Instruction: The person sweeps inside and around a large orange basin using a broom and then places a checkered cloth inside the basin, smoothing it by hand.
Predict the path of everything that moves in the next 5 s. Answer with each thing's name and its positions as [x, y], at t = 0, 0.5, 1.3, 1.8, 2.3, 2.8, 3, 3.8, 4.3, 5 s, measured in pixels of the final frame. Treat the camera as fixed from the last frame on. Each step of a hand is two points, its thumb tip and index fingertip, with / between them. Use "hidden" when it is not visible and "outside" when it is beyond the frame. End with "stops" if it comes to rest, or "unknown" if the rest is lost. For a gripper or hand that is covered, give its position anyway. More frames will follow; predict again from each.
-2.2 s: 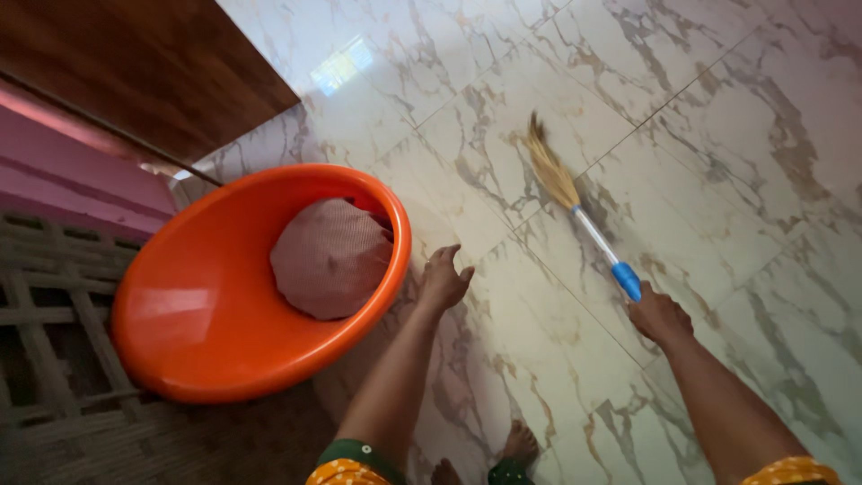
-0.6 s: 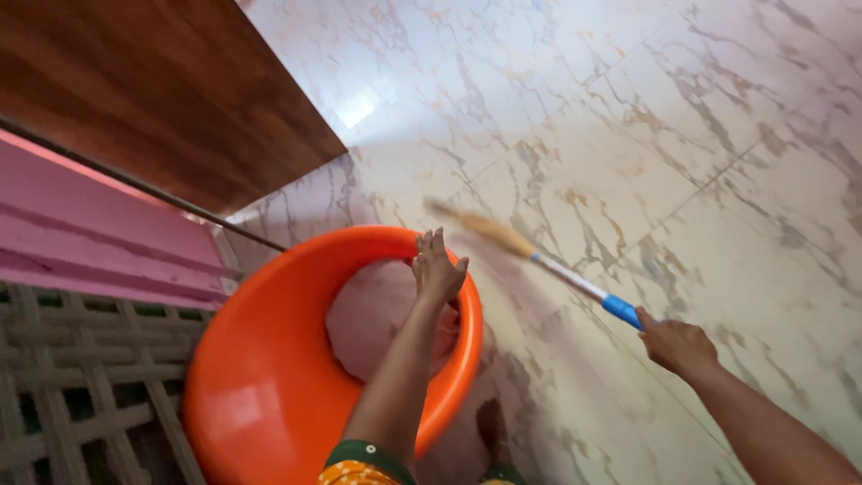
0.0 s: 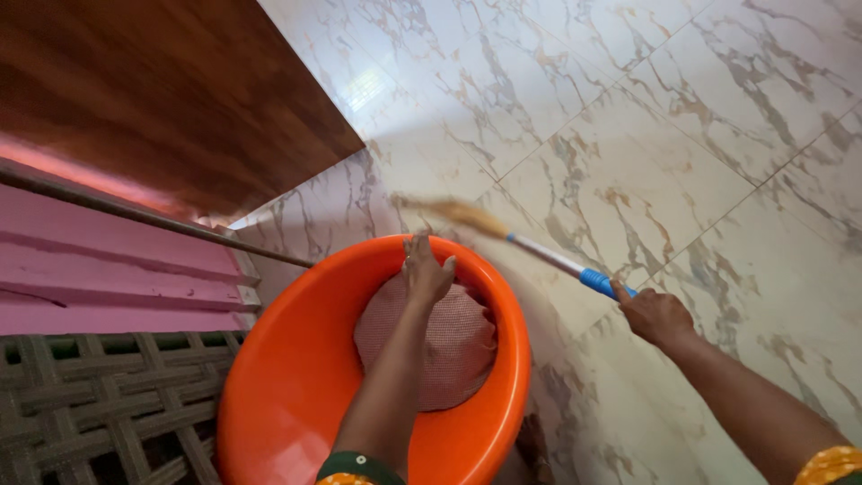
grass broom with blue handle: [528, 247] [506, 234] [624, 321] [644, 416] outside outside [616, 404] [601, 366] outside outside
left hand: [453, 258]/[422, 230] [451, 259]/[421, 230] [533, 277]/[516, 234] [604, 341]/[601, 288] [642, 411]/[657, 356] [542, 331]/[551, 286] [535, 314]/[542, 270] [550, 321]/[556, 276] [594, 360]/[604, 314] outside/[741, 449]
right hand: [629, 309]/[616, 282] [591, 305]/[589, 277] [685, 409]/[696, 386] outside outside outside [569, 454]/[565, 461] [575, 435]/[573, 441] outside outside

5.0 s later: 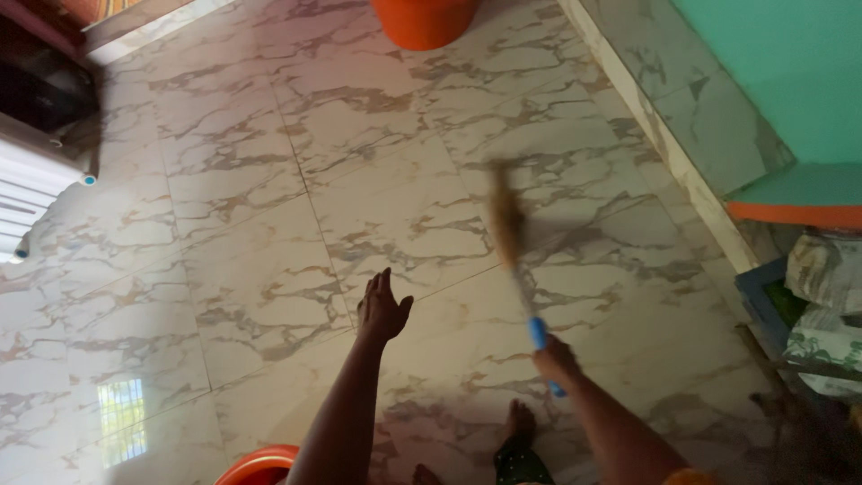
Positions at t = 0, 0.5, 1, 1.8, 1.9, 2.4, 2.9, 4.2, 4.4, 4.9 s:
grass broom with blue handle: [520, 283] [604, 227] [566, 250] [601, 200] [546, 198] [566, 125] [551, 157] [643, 89] [573, 137] [523, 125]
left hand: [409, 300]/[385, 268] [454, 275]/[433, 241] [482, 243]/[461, 211] [428, 200]/[408, 170] [427, 191]/[406, 161] [440, 171]/[421, 141] [474, 156]/[450, 132] [483, 167]/[457, 145] [468, 179]/[440, 159] [419, 198]/[390, 178]
right hand: [537, 347]/[543, 347] [622, 310]/[631, 305] [588, 309]/[593, 303] [604, 253]/[609, 264] [557, 256]/[566, 252] [593, 197]/[601, 192] [592, 203]/[596, 201] [655, 131]/[664, 143] [594, 177]/[599, 178] [558, 173]/[564, 178]

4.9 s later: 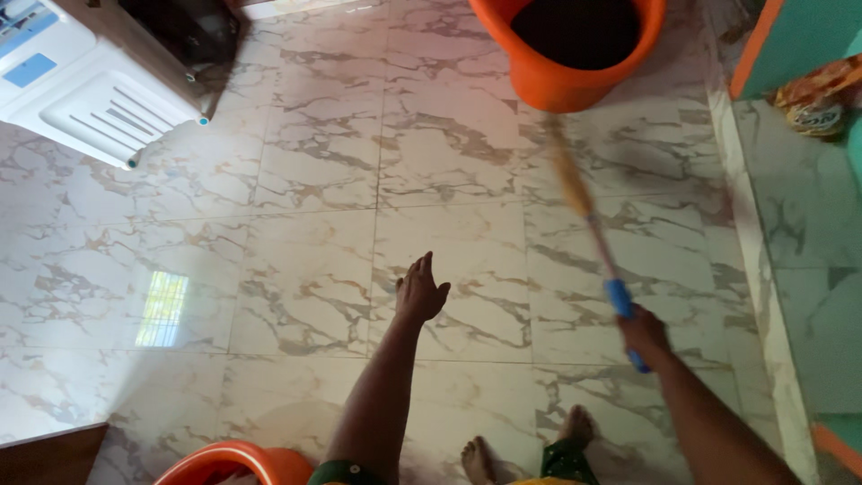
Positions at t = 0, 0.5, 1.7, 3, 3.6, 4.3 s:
grass broom with blue handle: [598, 238] [503, 292] [762, 330] [778, 290] [810, 256] [734, 175]
left hand: [446, 286]/[426, 252] [415, 289]/[397, 257] [588, 312]/[581, 267] [578, 250]/[570, 212] [572, 227]/[566, 191] [594, 220]/[580, 189]
right hand: [615, 312]/[620, 317] [519, 343]/[530, 348] [739, 406]/[740, 415] [745, 346]/[753, 354] [758, 300]/[759, 314] [748, 252]/[756, 249]

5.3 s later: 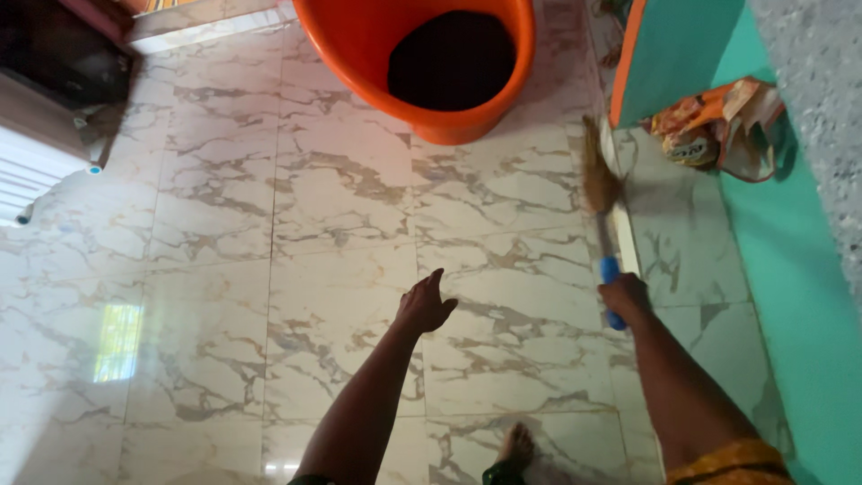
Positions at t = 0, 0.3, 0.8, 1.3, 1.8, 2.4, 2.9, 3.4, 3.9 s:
grass broom with blue handle: [603, 230] [482, 252] [580, 301] [457, 294] [490, 351] [348, 275] [372, 286] [392, 248] [433, 199]
left hand: [454, 302]/[438, 267] [453, 307]/[439, 271] [399, 329]/[386, 292] [377, 332]/[371, 295] [384, 341]/[381, 304] [407, 337]/[418, 305] [449, 274]/[452, 258] [457, 226]/[458, 209] [494, 197]/[495, 184]
right hand: [595, 284]/[609, 289] [515, 313]/[523, 309] [565, 350]/[576, 365] [484, 381]/[494, 370] [487, 419]/[491, 426] [458, 364]/[461, 336] [580, 229]/[590, 214] [597, 222]/[614, 188] [648, 201]/[682, 171]

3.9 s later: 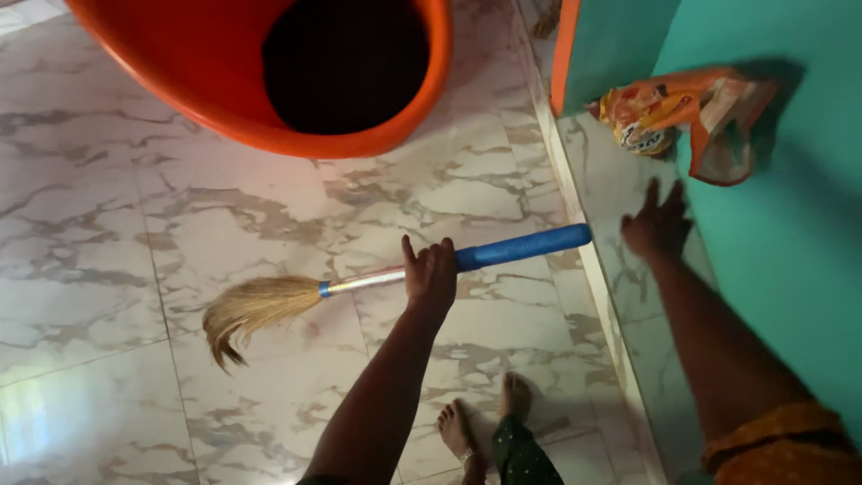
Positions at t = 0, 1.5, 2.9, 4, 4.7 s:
grass broom with blue handle: [370, 280] [420, 254] [418, 434] [657, 327] [698, 347]
orange printed plastic bag: [684, 117] [712, 157] [707, 414] stops
left hand: [447, 260]/[444, 241] [487, 236]/[489, 226] [537, 426]/[535, 424] [451, 441]/[432, 413] [457, 448]/[437, 421]
right hand: [623, 217]/[657, 178] [816, 162]/[801, 176] outside/[629, 479] [679, 431]/[680, 412] [678, 435]/[691, 426]

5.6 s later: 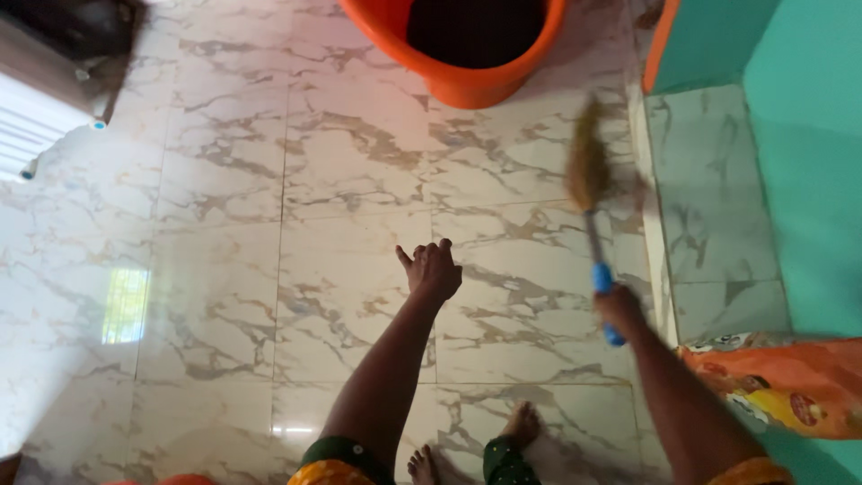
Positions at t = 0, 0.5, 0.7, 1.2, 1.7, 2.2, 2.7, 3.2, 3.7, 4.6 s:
grass broom with blue handle: [594, 236] [582, 226] [606, 231] [380, 229] [508, 242] [390, 301] [514, 316] [476, 370] [411, 318] [234, 302]
left hand: [456, 271]/[445, 249] [405, 265]/[393, 245] [377, 270]/[367, 249] [315, 278]/[305, 258] [293, 285]/[284, 266] [318, 306]/[310, 284] [336, 339]/[327, 313] [319, 376]/[311, 350] [226, 387]/[220, 359] [128, 376]/[123, 354]
right hand: [592, 292]/[598, 299] [585, 302]/[600, 304] [592, 273]/[594, 291] [402, 281]/[412, 278] [506, 305]/[514, 314] [403, 367]/[414, 362] [516, 395]/[529, 392] [467, 436]/[478, 437] [412, 397]/[418, 404] [256, 372]/[263, 377]

